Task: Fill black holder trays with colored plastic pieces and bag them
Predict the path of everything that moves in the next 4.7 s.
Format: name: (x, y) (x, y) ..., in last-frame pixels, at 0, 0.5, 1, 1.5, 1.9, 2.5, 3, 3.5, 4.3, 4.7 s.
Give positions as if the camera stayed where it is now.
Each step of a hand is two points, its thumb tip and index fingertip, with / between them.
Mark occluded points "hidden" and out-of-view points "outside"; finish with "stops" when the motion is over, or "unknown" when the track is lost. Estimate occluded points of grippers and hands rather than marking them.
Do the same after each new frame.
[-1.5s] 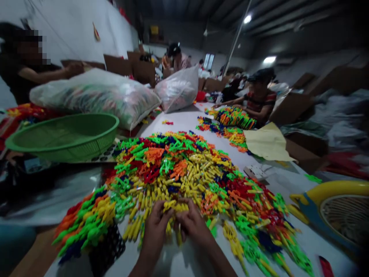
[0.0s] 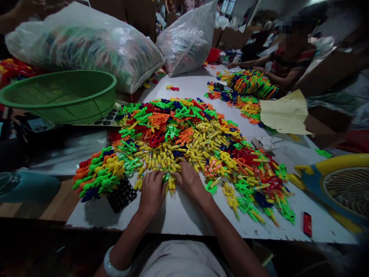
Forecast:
green plastic figure: (168, 177) (164, 178) (160, 181) (165, 179) (167, 178) (166, 179) (175, 188) hidden hidden hidden
bunch of yellow plastic tubes: hidden hidden hidden (190, 171) (184, 188) (179, 194) (191, 188) (217, 172) (180, 187) (192, 185)
green plastic figure: hidden hidden hidden hidden hidden hidden hidden hidden (168, 178) (179, 185)
left hand: (165, 181)/(166, 173) (161, 180)/(161, 175) (161, 185)/(156, 178) (162, 183)/(161, 179) (169, 182)/(169, 179) (169, 183)/(170, 179) (177, 193)/(176, 194) (140, 165)/(141, 161) (170, 182)/(174, 176) (178, 191)/(184, 186)
right hand: (176, 172)/(178, 168) (174, 170)/(176, 167) (166, 169)/(169, 167) (180, 173)/(183, 171) (183, 184)/(177, 183) (179, 185)/(176, 185) (189, 184)/(183, 185) (209, 171)/(211, 166) (182, 181)/(175, 179) (188, 184)/(186, 183)

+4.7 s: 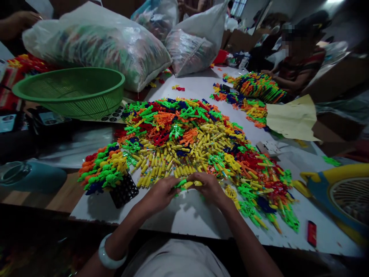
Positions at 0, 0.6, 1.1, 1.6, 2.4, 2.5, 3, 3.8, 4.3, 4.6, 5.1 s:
bunch of yellow plastic tubes: (195, 184) (206, 174) (189, 170) (201, 167) (195, 177) (194, 177) (204, 180) (187, 168) (195, 174) (186, 172) (187, 182)
dark blue plastic figure: hidden hidden (183, 156) (183, 156) (178, 166) (180, 167) (186, 172) hidden hidden hidden hidden
left hand: (181, 189)/(186, 185) (165, 145)/(165, 141) (173, 159)/(169, 158) (175, 162)/(169, 157) (181, 167)/(178, 164) (183, 170)/(180, 166) (184, 173)/(183, 170) (170, 175)/(174, 167) (177, 172)/(178, 172) (180, 174)/(181, 171) (181, 175)/(185, 169)
right hand: (190, 183)/(189, 182) (199, 171)/(198, 166) (188, 169)/(184, 163) (193, 165)/(194, 164) (191, 177)/(189, 173) (191, 177)/(189, 173) (201, 177)/(199, 175) (191, 170)/(185, 161) (195, 176)/(191, 164) (188, 175)/(187, 170) (190, 175)/(184, 174)

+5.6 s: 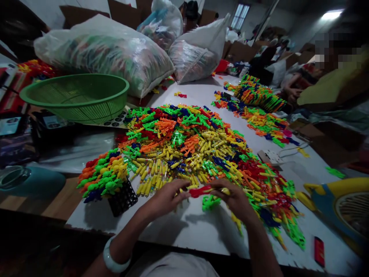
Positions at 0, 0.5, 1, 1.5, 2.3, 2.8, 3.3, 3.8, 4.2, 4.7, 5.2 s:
bunch of yellow plastic tubes: (224, 191) (175, 169) (185, 185) (192, 186) (198, 194) (201, 191) (248, 182) (190, 181) hidden hidden hidden
orange plastic figure: hidden hidden (176, 170) (179, 184) (186, 185) (188, 188) hidden hidden hidden hidden hidden
dark blue plastic figure: hidden hidden hidden (178, 169) (178, 169) (178, 169) (182, 169) (179, 177) (188, 185) hidden hidden
left hand: (185, 189)/(190, 183) (153, 153)/(157, 149) (173, 171)/(176, 169) (178, 179)/(180, 179) (183, 179)/(187, 178) (183, 183)/(188, 183) (178, 171)/(182, 165) (183, 181)/(183, 176) (188, 190)/(190, 186) (173, 150)/(168, 135) (167, 168)/(169, 160)
right hand: (215, 188)/(211, 184) (179, 170)/(173, 163) (186, 178)/(180, 172) (187, 184)/(183, 181) (196, 188)/(191, 182) (195, 187)/(190, 186) (234, 175)/(234, 173) (194, 182)/(190, 176) (197, 185)/(193, 185) (222, 177)/(219, 169) (191, 172)/(186, 169)

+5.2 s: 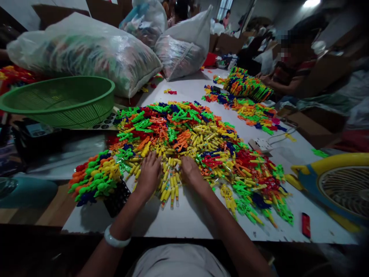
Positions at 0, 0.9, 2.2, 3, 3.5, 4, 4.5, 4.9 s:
bunch of yellow plastic tubes: hidden hidden (175, 173) (202, 169) (187, 177) (193, 182) (194, 178) (238, 168)
orange plastic figure: hidden hidden hidden hidden (172, 166) (174, 173) (176, 173) hidden
left hand: (160, 165)/(162, 157) (157, 194)/(161, 180) (165, 192)/(163, 176) (175, 148)/(177, 148) (177, 168)/(177, 168) (175, 171)/(174, 172) (176, 166)/(176, 168) (192, 159)/(193, 154)
right hand: (184, 166)/(180, 164) (187, 175)/(169, 175) (176, 174)/(172, 168) (193, 168)/(194, 166) (180, 178)/(181, 175) (183, 182)/(184, 183) (184, 178)/(185, 178) (227, 163)/(232, 159)

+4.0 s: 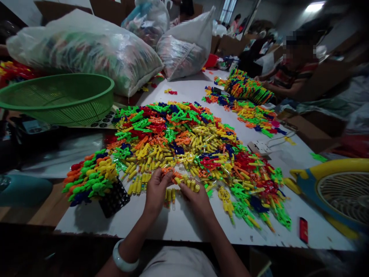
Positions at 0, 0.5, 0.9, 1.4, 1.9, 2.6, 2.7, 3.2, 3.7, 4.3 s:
bunch of yellow plastic tubes: (190, 184) (191, 180) (236, 171) (188, 182) (188, 182) (200, 176) (191, 177) (184, 183) (187, 187) (188, 186)
orange plastic figure: hidden hidden hidden hidden hidden (155, 147) (165, 162) (170, 173) (175, 176) (175, 185)
left hand: (172, 173)/(171, 173) (173, 167)/(174, 169) (190, 160)/(191, 156) (177, 166)/(176, 166) (179, 170)/(177, 168) (162, 151)/(160, 147) (170, 164)/(165, 160) (174, 173)/(171, 171) (177, 179)/(178, 176) (174, 188)/(179, 187)
right hand: (180, 183)/(181, 185) (181, 179)/(183, 179) (225, 165)/(230, 162) (180, 182)/(184, 184) (180, 184)/(184, 185) (191, 176)/(193, 171) (184, 177)/(185, 171) (178, 182)/(179, 180) (189, 184)/(182, 180) (185, 186)/(184, 183)

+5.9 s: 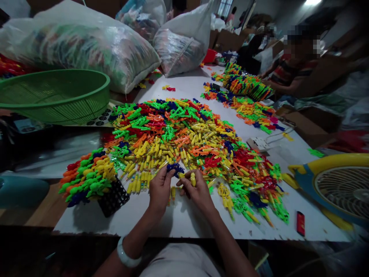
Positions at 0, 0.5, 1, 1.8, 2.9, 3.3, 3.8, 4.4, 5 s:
bunch of yellow plastic tubes: (189, 178) (191, 176) (180, 197) (182, 175) (185, 157) (189, 150) (184, 172) (186, 172) (187, 171)
orange plastic figure: hidden hidden hidden hidden hidden (169, 148) (166, 162) (171, 166) (171, 163)
left hand: (173, 170)/(176, 171) (174, 164)/(175, 163) (161, 197)/(158, 191) (167, 181)/(170, 180) (170, 144)/(167, 133) (164, 151)/(170, 147) (170, 160)/(170, 161) (171, 170)/(174, 168) (173, 162)/(174, 164)
right hand: (182, 177)/(187, 177) (187, 173)/(190, 169) (180, 197)/(181, 194) (177, 177)/(175, 172) (180, 157)/(182, 151) (183, 149)/(185, 146) (174, 176)/(181, 173) (175, 180)/(180, 174) (179, 175)/(187, 169)

